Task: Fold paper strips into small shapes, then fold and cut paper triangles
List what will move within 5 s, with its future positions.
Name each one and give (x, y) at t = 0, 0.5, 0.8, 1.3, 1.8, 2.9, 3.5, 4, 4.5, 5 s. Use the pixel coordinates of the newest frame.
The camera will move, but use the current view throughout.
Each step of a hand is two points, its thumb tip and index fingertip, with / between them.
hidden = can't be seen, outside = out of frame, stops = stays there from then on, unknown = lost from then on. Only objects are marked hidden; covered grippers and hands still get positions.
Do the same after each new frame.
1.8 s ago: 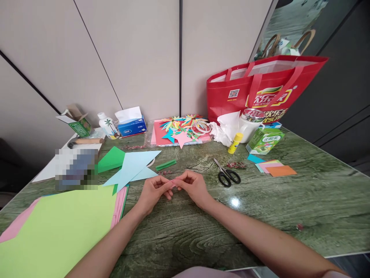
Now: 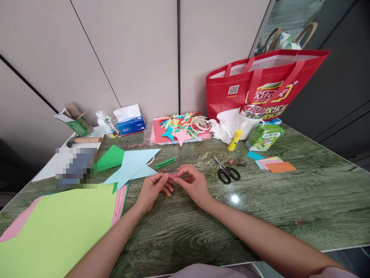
left hand: (171, 175)/(175, 179) (173, 177)/(177, 178) (173, 178)/(177, 179) (175, 180)/(179, 179) (174, 179)/(177, 180) (173, 178)/(176, 172) (173, 180)/(173, 175) (173, 180)/(172, 178) (177, 184)/(173, 178) (176, 183)/(174, 181)

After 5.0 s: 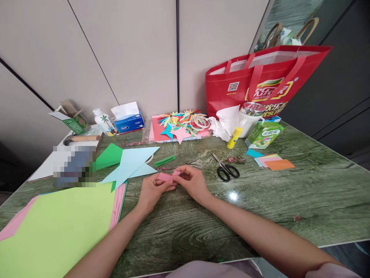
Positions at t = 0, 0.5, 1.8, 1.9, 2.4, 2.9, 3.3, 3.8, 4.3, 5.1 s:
pink paper strip: (169, 177) (169, 177) (169, 176) (170, 175) (172, 177) (177, 174) (173, 181) stops

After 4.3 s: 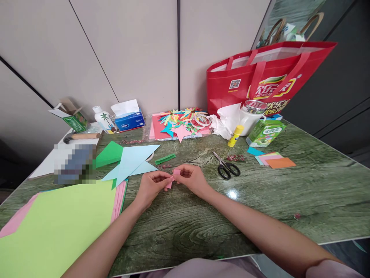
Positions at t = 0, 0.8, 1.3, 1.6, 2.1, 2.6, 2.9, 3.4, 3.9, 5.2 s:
green paper strip: (165, 159) (165, 159) (165, 159) (165, 159) (165, 159) (165, 159) (165, 159) (165, 159) (165, 159) (177, 167)
left hand: (175, 179)/(174, 179) (176, 180)/(174, 180) (177, 181)/(174, 188) (176, 180)/(177, 185) (175, 178)/(182, 185) (178, 181)/(182, 186) (177, 180)/(180, 186) (177, 178)/(179, 183) (178, 180)/(177, 187) (170, 173)/(168, 171)
right hand: (173, 176)/(173, 174) (173, 176)/(174, 174) (173, 177)/(174, 174) (174, 175)/(176, 172) (174, 176)/(176, 173) (173, 177)/(175, 174) (173, 176)/(175, 173) (174, 175)/(177, 173) (173, 176)/(174, 173) (178, 169)/(179, 164)

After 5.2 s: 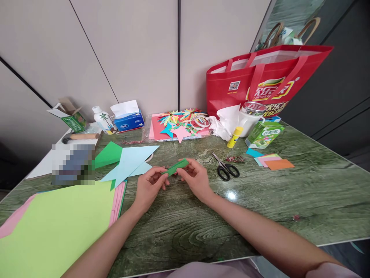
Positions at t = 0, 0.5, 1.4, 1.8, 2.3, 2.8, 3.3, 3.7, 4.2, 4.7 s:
green paper strip: (176, 168) (170, 177) (172, 173) (172, 173) (171, 173) (171, 174) (172, 174) (172, 175) stops
left hand: (170, 174)/(168, 172) (171, 174)/(171, 183) (175, 179)/(176, 183) (174, 178)/(176, 181) (175, 179)/(176, 180) (175, 180)/(174, 182) (176, 180)/(178, 186) (175, 181)/(176, 193) (175, 179)/(176, 191) (174, 180)/(175, 194)
right hand: (178, 170)/(178, 165) (174, 180)/(171, 182) (173, 177)/(172, 170) (174, 175)/(173, 171) (174, 175)/(174, 170) (174, 175)/(174, 173) (175, 173)/(178, 172) (174, 175)/(177, 174) (173, 177)/(174, 176) (173, 177)/(175, 177)

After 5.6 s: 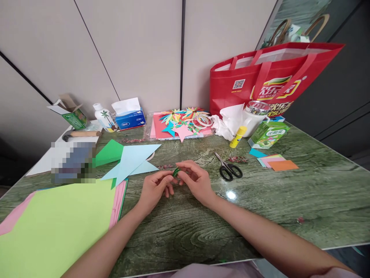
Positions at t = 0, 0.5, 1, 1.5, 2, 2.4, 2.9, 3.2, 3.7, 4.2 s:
pink paper strip: (187, 164) (187, 164) (187, 164) (181, 171) (178, 172) (183, 166) stops
green paper strip: (176, 172) (174, 175) (161, 168) (165, 167) (162, 168) (168, 171) (172, 173) (171, 177) (164, 180) (169, 180)
left hand: (174, 176)/(176, 174) (177, 181)/(176, 167) (167, 170)/(164, 163) (169, 171)/(168, 163) (166, 169)/(166, 162) (170, 174)/(168, 166) (172, 178)/(173, 169) (173, 177)/(173, 175) (171, 177)/(172, 177) (172, 173)/(172, 174)
right hand: (180, 173)/(176, 167) (178, 180)/(173, 170) (194, 166)/(190, 154) (185, 171)/(181, 160) (184, 172)/(179, 163) (193, 162)/(190, 157) (180, 173)/(179, 167) (178, 176)/(178, 174) (175, 185)/(173, 187) (173, 180)/(173, 174)

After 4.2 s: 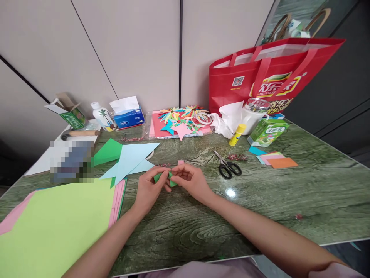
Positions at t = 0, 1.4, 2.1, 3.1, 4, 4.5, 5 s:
green paper strip: (168, 178) (169, 179) (169, 181) (168, 182) (175, 178) (175, 174) (173, 176)
left hand: (170, 172)/(171, 172) (172, 173)/(170, 185) (172, 175)/(170, 183) (174, 176)/(169, 184) (168, 180)/(176, 179) (169, 179)/(175, 179) (172, 174)/(171, 176)

